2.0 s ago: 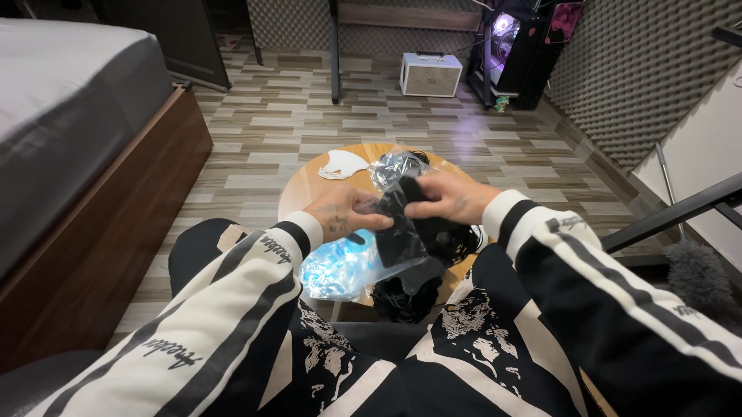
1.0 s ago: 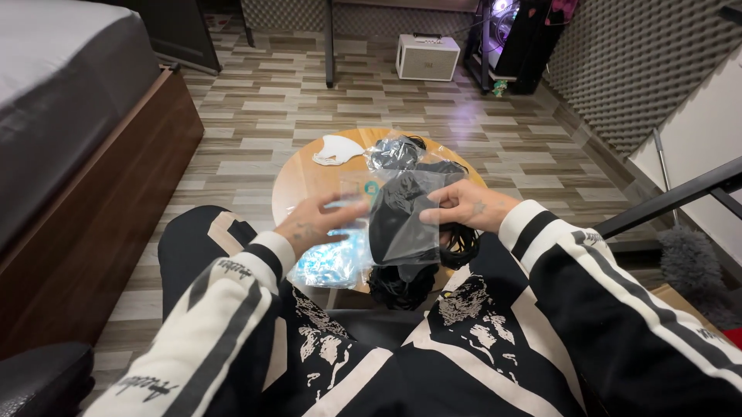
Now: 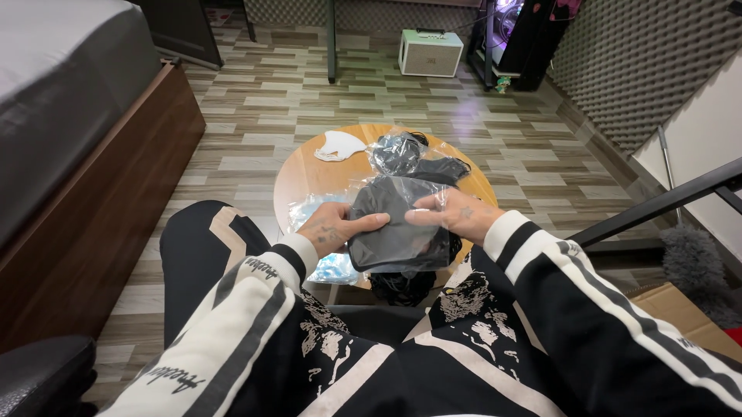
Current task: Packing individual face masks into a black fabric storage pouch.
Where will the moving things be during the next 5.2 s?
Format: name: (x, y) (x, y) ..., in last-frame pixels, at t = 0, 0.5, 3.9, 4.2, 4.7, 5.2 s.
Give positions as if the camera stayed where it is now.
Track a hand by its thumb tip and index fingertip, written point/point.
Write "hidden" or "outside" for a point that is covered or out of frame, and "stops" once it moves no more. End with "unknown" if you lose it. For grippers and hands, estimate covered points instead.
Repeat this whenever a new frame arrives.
clear plastic bag of black masks: (394, 222) (358, 192) hidden hidden hidden hidden
left hand: (386, 219)/(372, 228) (356, 181)/(332, 191) (315, 207)/(323, 209) (317, 210)/(324, 211) (335, 221)/(341, 221) (338, 228)/(342, 228)
right hand: (404, 213)/(407, 223) (436, 220)/(431, 230) (715, 389)/(699, 379) (650, 372)/(641, 367) (495, 197)/(493, 191) (430, 254)/(440, 231)

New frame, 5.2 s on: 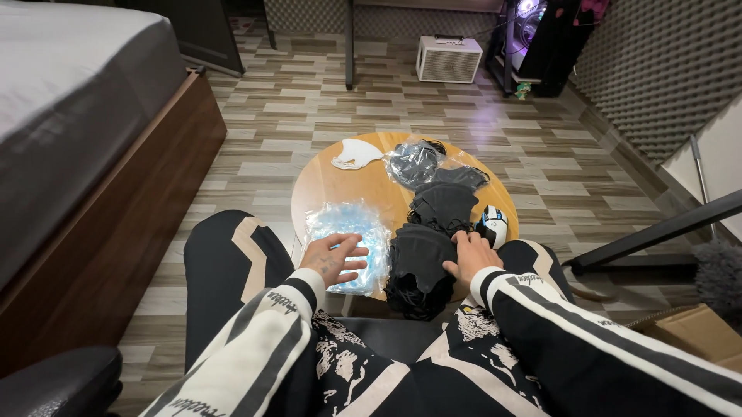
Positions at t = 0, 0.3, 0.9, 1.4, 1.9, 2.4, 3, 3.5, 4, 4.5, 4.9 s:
black face mask: (422, 251) (422, 251) (427, 250) (390, 261) (372, 264) (372, 263) (373, 263) (366, 259) hidden hidden hidden
black face mask: hidden hidden hidden hidden (423, 251) (423, 251) (428, 252) (441, 247) (392, 259) stops
left hand: (355, 238)/(359, 238) (355, 242)/(359, 240) (359, 242)/(362, 241) (400, 250)/(391, 253) (368, 251)/(356, 255) (363, 253)/(352, 256) (367, 254)/(354, 257) (362, 246)/(348, 252) (381, 247)/(376, 256) (359, 211)/(372, 244) (382, 229)/(377, 244)
right hand: (447, 265)/(457, 242) (451, 261)/(461, 242) (461, 240)/(459, 235) (423, 250)/(420, 249) (437, 267)/(437, 259) (452, 261)/(453, 251) (460, 246)/(460, 243) (480, 240)/(480, 238) (418, 248)/(420, 246) (415, 247)/(419, 248) (410, 240)/(404, 246)

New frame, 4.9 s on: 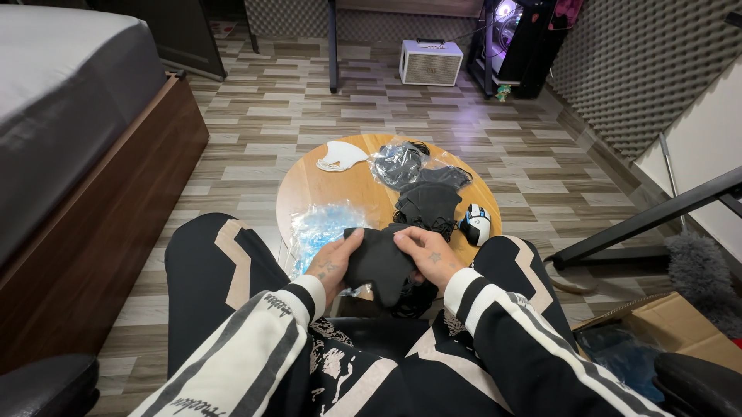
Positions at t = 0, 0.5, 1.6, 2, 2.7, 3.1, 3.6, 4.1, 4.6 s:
black face mask: (378, 259) (380, 255) (358, 253) (359, 256) (356, 254) hidden hidden hidden hidden
black face mask: hidden hidden (411, 247) (414, 247) (425, 245) (375, 256) stops
left hand: (368, 226)/(364, 241) (347, 219)/(359, 219) (354, 241)/(344, 249) (352, 242)/(342, 249) (352, 242)/(343, 250) (366, 248)/(361, 254) (346, 218)/(361, 245) (369, 227)/(366, 241) (350, 222)/(361, 222)
right hand: (396, 237)/(391, 242) (399, 234)/(388, 239) (422, 269)/(425, 261) (440, 255)/(444, 239) (462, 239)/(461, 236) (401, 245)/(402, 239) (400, 244)/(405, 243) (398, 242)/(394, 246) (398, 237)/(387, 243)

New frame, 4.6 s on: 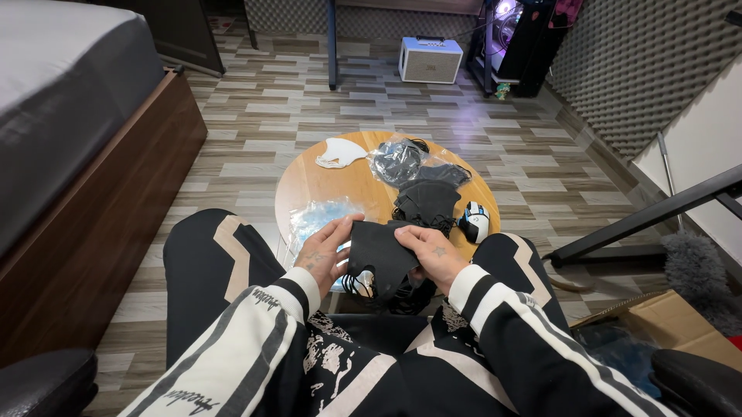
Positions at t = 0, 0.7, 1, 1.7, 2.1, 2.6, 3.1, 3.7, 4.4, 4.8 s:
black face mask: (380, 254) (364, 251) (363, 252) (364, 255) (364, 253) (353, 245) hidden hidden hidden hidden
black face mask: hidden (410, 241) (410, 241) (410, 241) (414, 242) (396, 252) (375, 249) stops
left hand: (351, 217)/(361, 218) (361, 240)/(354, 246) (362, 241)/(355, 247) (362, 242)/(355, 247) (362, 241)/(355, 247) (361, 238)/(356, 245) (375, 225)/(372, 241) (366, 230)/(365, 242) (348, 214)/(360, 214) (378, 233)/(381, 246)
right hand: (398, 233)/(387, 239) (413, 254)/(415, 253) (415, 270)/(416, 264) (433, 265)/(438, 252) (439, 247)/(440, 240) (418, 238)/(410, 237) (396, 239)/(400, 236) (395, 228)/(391, 237) stops

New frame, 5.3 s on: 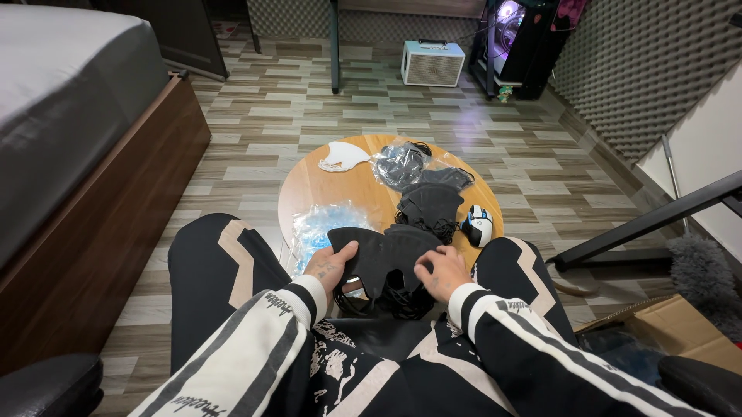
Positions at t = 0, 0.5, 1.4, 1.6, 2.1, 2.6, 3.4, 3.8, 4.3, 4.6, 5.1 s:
black face mask: (362, 255) (364, 255) (354, 250) (349, 243) hidden hidden hidden hidden hidden hidden hidden
black face mask: (413, 246) (413, 246) (422, 250) (393, 255) (376, 256) (378, 256) (385, 258) (382, 259) (363, 255) stops
left hand: (361, 240)/(355, 251) (363, 242)/(357, 251) (354, 238)/(349, 246) (365, 239)/(358, 248) (379, 242)/(376, 250) (369, 233)/(369, 248) (354, 223)/(366, 221) (381, 247)/(382, 257) (363, 242)/(354, 250) stops
right hand: (417, 265)/(418, 265) (419, 274)/(424, 267) (455, 234)/(452, 230) (419, 246)/(410, 236) (398, 244)/(403, 242) (400, 236)/(407, 233) (401, 236)/(390, 247) (398, 234)/(389, 241) (416, 261)/(418, 262) (416, 273)/(418, 270) (423, 267)/(425, 269)

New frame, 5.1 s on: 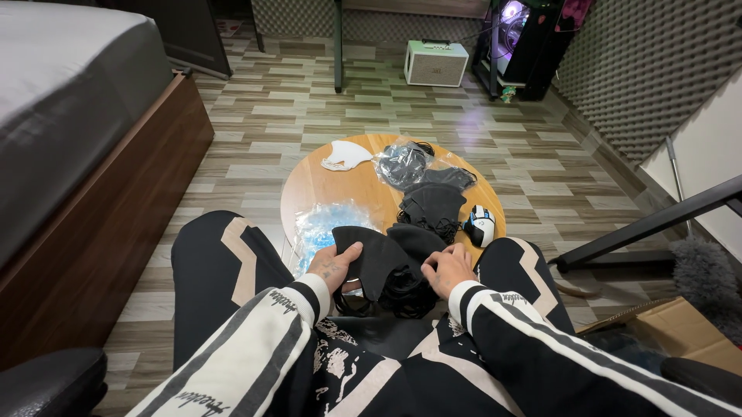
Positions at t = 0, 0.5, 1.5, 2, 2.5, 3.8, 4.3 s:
black face mask: (419, 244) (417, 247) (411, 244) (380, 252) (382, 256) (385, 254) (369, 252)
left hand: (367, 241)/(358, 248) (366, 241)/(357, 247) (358, 238)/(352, 246) (374, 238)/(368, 241) (373, 236)/(367, 244) (380, 246)/(378, 252) (368, 245)/(360, 248)
right hand: (425, 266)/(426, 268) (435, 261)/(445, 240) (434, 232)/(438, 226) (401, 248)/(407, 240) (401, 254)/(409, 254) (405, 232)/(402, 240) (426, 271)/(426, 265)

